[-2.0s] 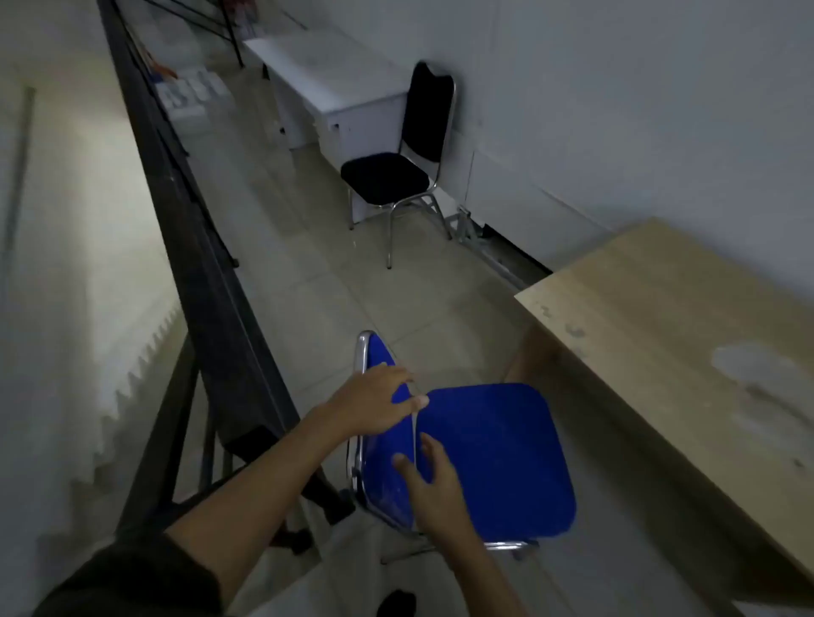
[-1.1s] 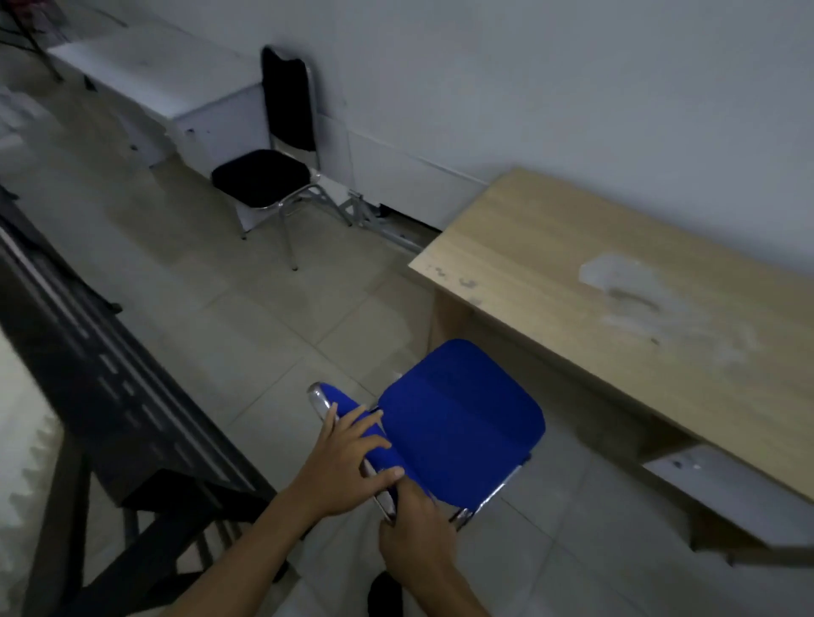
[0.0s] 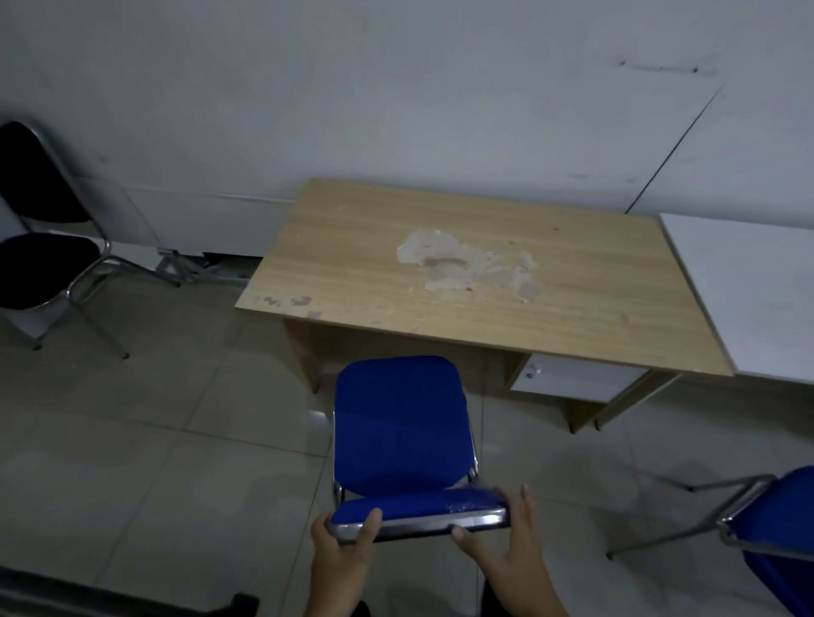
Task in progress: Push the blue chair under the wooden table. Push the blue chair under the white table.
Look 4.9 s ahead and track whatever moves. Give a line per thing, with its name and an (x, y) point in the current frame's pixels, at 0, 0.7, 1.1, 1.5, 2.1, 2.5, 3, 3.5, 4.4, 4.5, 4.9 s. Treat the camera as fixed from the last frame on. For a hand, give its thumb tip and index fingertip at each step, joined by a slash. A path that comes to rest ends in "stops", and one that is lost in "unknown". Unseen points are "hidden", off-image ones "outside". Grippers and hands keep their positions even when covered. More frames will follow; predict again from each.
blue padded chair with chrome frame: (404, 448) (381, 408) (387, 371) (391, 341) (389, 335) (387, 367) stops
blue padded chair with chrome frame: (773, 528) (773, 528) (773, 528) (773, 528) (773, 528) (773, 528) (773, 528) (773, 528) outside outside outside
left hand: (378, 503)/(332, 509) (339, 431)/(308, 431) (354, 381)/(327, 387) (355, 336)/(330, 341) (352, 311)/(328, 321) (432, 374)/(420, 362) (542, 438)/(542, 422) outside outside outside outside
right hand: (445, 539)/(482, 488) (401, 464)/(445, 432) (413, 406)/(450, 380) (408, 351)/(443, 336) (405, 336)/(437, 327) (447, 363)/(456, 339) (573, 426)/(573, 401) outside outside outside outside

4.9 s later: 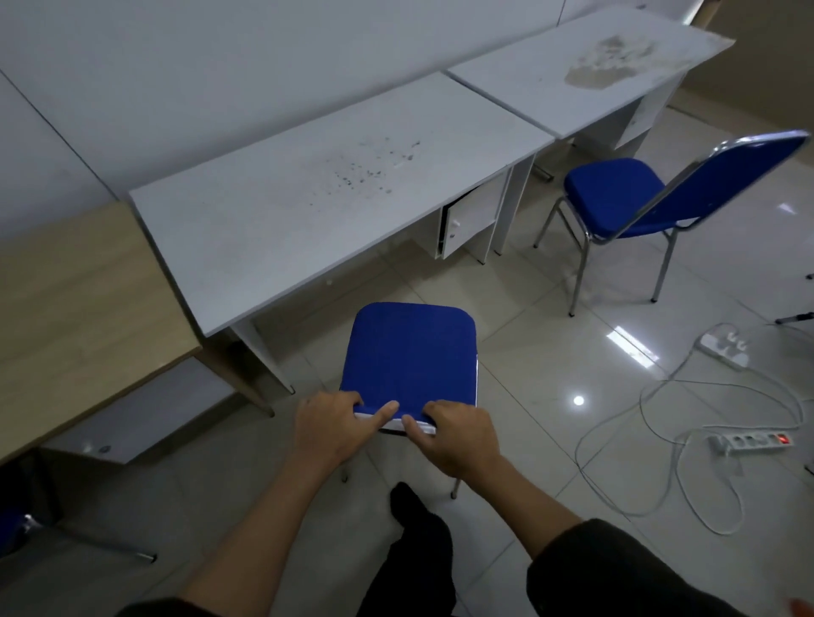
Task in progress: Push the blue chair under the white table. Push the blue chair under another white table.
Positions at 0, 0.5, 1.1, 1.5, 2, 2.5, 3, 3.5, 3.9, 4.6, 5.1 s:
blue padded chair with chrome frame: (411, 375) (402, 343) (393, 323) (389, 318) (378, 316) (372, 311) (367, 306) (371, 295) stops
left hand: (395, 403)/(359, 424) (425, 333)/(390, 360) (436, 279)/(411, 310) (424, 259)/(413, 288) (394, 239)/(383, 267) (375, 216)/(362, 241) (386, 212)/(375, 235) (516, 179)/(509, 177) (686, 131)/(681, 127) (781, 108)/(778, 106) (781, 111)/(744, 137)
right hand: (406, 415)/(431, 428) (434, 335)/(454, 343) (448, 280)/(460, 286) (444, 259)/(456, 265) (416, 236)/(427, 244) (391, 215)/(405, 219) (415, 204)/(412, 198) (577, 174)/(572, 159) (709, 137)/(710, 123) (778, 115)/(776, 109) (772, 124)/(774, 137)

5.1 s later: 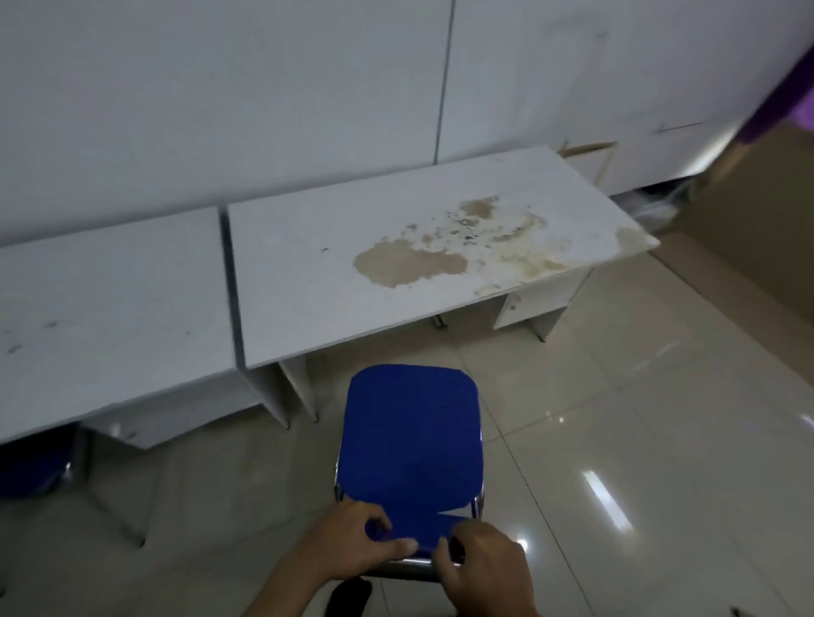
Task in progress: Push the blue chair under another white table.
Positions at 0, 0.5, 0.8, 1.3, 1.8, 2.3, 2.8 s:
blue padded chair with chrome frame: (411, 461) (418, 445) (419, 427) (410, 410) (400, 390) (413, 379) (405, 369)
left hand: (422, 539)/(395, 534) (481, 502)/(442, 494) (501, 469)/(453, 481) (474, 413)/(432, 430) (440, 346)/(407, 368) (413, 306)/(385, 324) (417, 298)/(391, 333)
right hand: (436, 538)/(452, 553) (489, 490)/(501, 502) (506, 455)/(523, 467) (486, 409)/(500, 420) (456, 345)/(469, 355) (436, 306)/(445, 314) (428, 308)/(443, 313)

